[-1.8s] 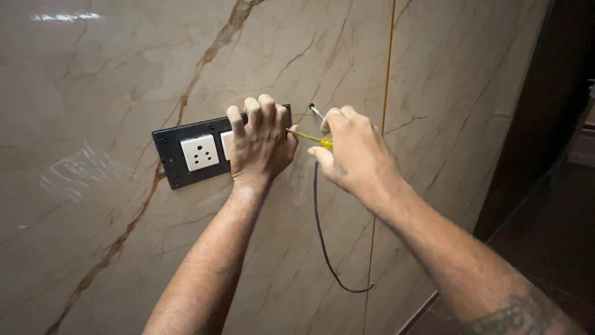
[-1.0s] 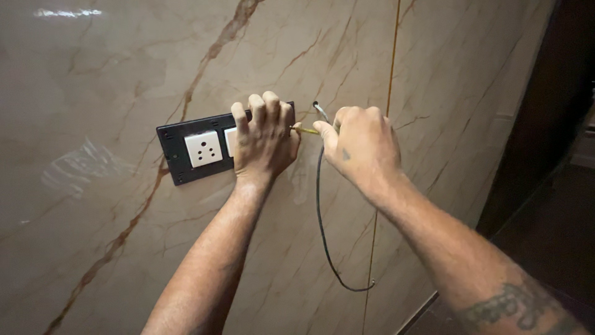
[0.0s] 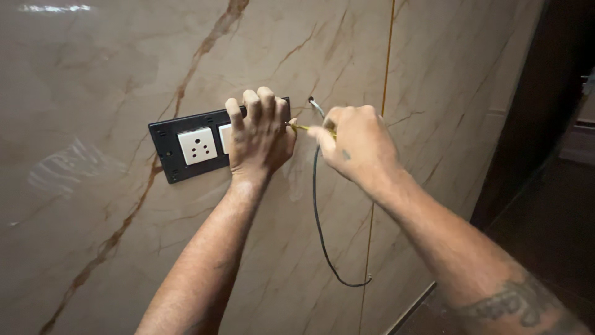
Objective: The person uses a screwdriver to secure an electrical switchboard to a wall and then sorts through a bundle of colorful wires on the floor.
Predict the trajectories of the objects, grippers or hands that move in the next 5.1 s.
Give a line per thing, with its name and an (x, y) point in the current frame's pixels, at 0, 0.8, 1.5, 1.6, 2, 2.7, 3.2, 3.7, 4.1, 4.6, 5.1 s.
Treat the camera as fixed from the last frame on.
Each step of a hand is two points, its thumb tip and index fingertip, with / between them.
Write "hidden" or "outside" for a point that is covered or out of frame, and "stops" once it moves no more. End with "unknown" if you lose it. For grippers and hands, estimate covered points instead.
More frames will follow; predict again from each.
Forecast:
yellow screwdriver: (321, 131) (307, 127) (310, 133) (322, 135) (323, 136) (321, 138) (316, 131) (320, 133) (311, 133) (325, 135) (315, 133)
left hand: (288, 123)/(271, 102) (283, 124)/(269, 104) (282, 127)/(268, 107) (285, 131)/(270, 109) (292, 133)/(273, 111) stops
right hand: (314, 133)/(330, 134) (313, 127)/(330, 126) (317, 134)/(331, 142) (312, 139)/(325, 131) (308, 140)/(325, 126) (313, 141)/(328, 134) (311, 135)/(331, 128) (319, 141)/(332, 143) (318, 135)/(342, 157) (316, 141)/(333, 135) (310, 144)/(327, 138)

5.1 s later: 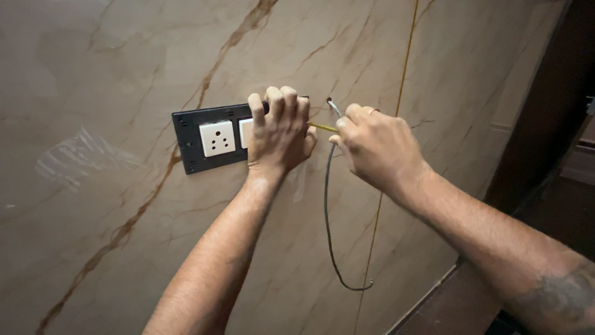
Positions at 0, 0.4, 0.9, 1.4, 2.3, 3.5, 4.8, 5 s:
right hand: (328, 141)/(345, 135) (328, 136)/(347, 142) (338, 125)/(355, 138) (330, 132)/(351, 136) (330, 130)/(346, 138) (341, 138)/(351, 133) (335, 137)/(352, 129) (337, 130)/(354, 139)

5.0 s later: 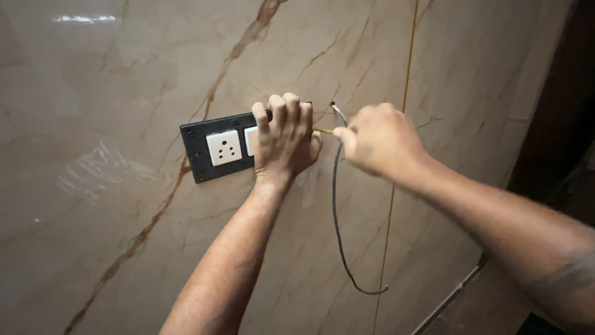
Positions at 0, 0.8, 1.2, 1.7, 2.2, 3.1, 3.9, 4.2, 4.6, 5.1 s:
yellow screwdriver: (331, 132) (344, 131) (346, 137) (337, 139) (331, 138) (338, 138) (337, 138) (337, 134) (338, 138) (328, 137)
left hand: (313, 132)/(295, 109) (311, 131)/(291, 112) (309, 127)/(290, 111) (311, 126)/(290, 111) (306, 126)/(286, 111) (303, 124)/(284, 112) (303, 123)/(283, 111) (303, 122)/(282, 112) (302, 126)/(284, 111) (303, 130)/(285, 114)
right hand: (339, 131)/(356, 140) (335, 139)/(359, 139) (337, 140)/(354, 142) (336, 139)/(347, 142) (333, 138)/(347, 143) (332, 140)/(346, 144) (329, 143)/(346, 142) (327, 139)/(348, 138) (323, 141)/(340, 127) (325, 145)/(344, 140)

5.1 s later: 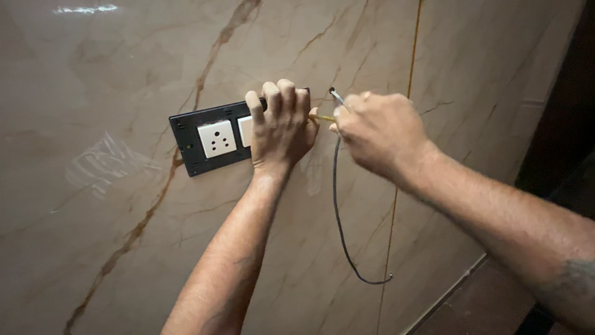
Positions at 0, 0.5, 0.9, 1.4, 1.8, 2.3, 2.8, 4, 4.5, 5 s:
yellow screwdriver: (333, 119) (332, 118) (336, 121) (338, 113) (329, 104) (330, 106) (340, 105) (333, 115) (225, 148) (223, 138)
left hand: (309, 112)/(290, 96) (309, 118)/(295, 96) (247, 172)/(220, 117) (222, 166)/(184, 129) (219, 160)/(180, 123) (221, 164)/(185, 124) (216, 167)/(183, 128) (210, 170)/(172, 130) (202, 169)/(151, 118) (211, 152)/(164, 101)
right hand: (330, 127)/(349, 122) (340, 121)/(356, 124) (354, 131)/(360, 128) (343, 124)/(358, 122) (337, 106)/(355, 111) (342, 106)/(361, 114) (344, 104)/(354, 109) (338, 119)/(349, 118) (224, 162)/(226, 144) (214, 145)/(219, 134)

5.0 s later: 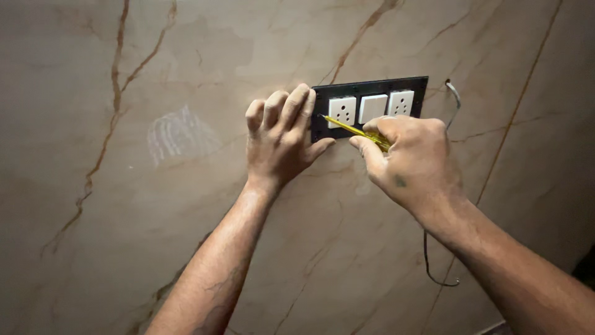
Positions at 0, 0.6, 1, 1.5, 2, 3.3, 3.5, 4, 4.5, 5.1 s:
yellow screwdriver: (364, 134) (352, 132) (356, 131) (357, 132) (359, 126) (336, 121) (320, 122) (328, 132) (435, 118) (443, 116)
left hand: (328, 143)/(306, 91) (329, 142)/(308, 90) (330, 141)/(311, 90) (333, 140)/(316, 88) (336, 140)/(317, 90) (336, 141)/(314, 88) (337, 137)/(311, 90) (331, 124)/(319, 85) (331, 135)/(312, 89) (337, 137)/(321, 95)
right hand: (355, 139)/(359, 130) (346, 133)/(355, 129) (349, 131)/(357, 132) (346, 135)/(358, 135) (351, 128)/(365, 128) (350, 126)/(366, 136) (338, 137)/(344, 131) (327, 142)/(344, 145) (424, 122)/(437, 115) (430, 120)/(442, 108)

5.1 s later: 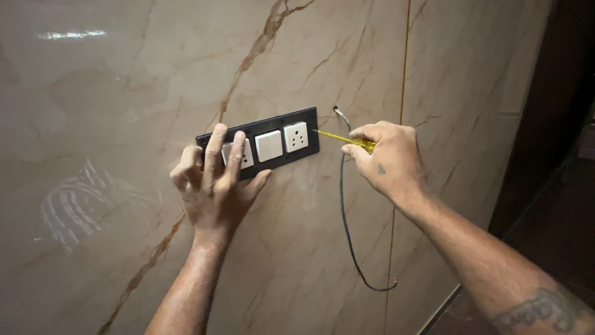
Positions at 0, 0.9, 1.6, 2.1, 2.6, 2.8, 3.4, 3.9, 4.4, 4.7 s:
yellow screwdriver: (353, 141) (347, 142) (336, 210) (356, 295) outside outside outside hidden hidden hidden
left hand: (264, 175)/(240, 139) (267, 178)/(241, 140) (270, 124)/(240, 131) (270, 173)/(271, 145) outside outside outside unknown
right hand: (345, 147)/(351, 135) (347, 141)/(352, 138) (333, 218)/(334, 208) unknown

